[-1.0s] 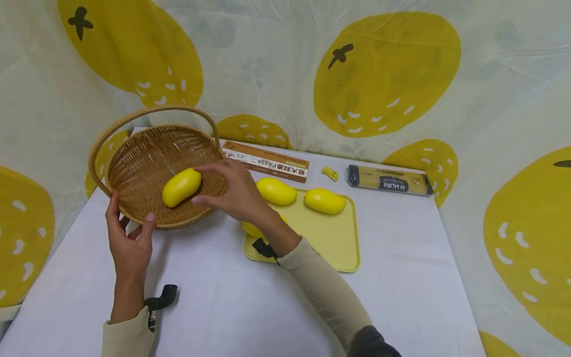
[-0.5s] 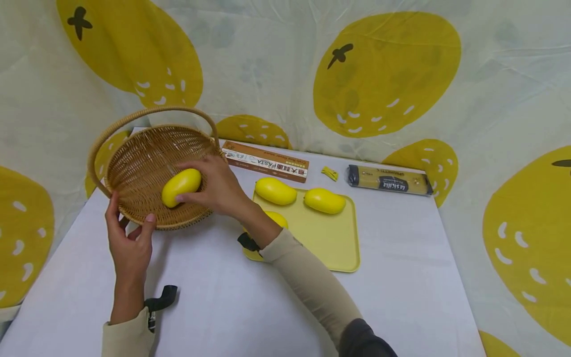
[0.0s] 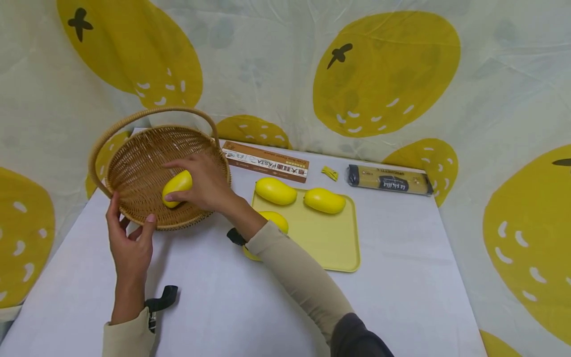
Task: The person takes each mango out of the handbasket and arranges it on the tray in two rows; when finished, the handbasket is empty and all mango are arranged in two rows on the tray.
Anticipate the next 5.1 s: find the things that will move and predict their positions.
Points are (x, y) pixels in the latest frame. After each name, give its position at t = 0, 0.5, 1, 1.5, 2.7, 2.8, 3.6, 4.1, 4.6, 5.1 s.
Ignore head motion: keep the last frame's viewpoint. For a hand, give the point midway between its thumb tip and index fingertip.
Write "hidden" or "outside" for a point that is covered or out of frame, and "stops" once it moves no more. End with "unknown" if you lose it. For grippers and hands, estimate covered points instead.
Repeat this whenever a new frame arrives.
yellow mango: (179, 187) (178, 188) (177, 188) (177, 189) (172, 194) (169, 194) (167, 187) (175, 184) (190, 184) (208, 187)
right hand: (167, 182) (166, 181) (168, 185) (172, 185) (179, 192) (177, 192) (172, 186) (180, 184) (197, 184) (215, 186)

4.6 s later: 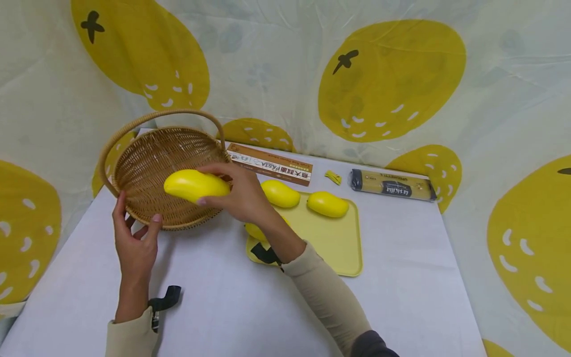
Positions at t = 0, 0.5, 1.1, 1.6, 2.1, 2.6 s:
yellow mango: (196, 185) (214, 188) (245, 189) (275, 194) (294, 203) (311, 213)
right hand: (203, 185) (221, 188) (253, 189) (283, 194) (302, 203) (320, 213)

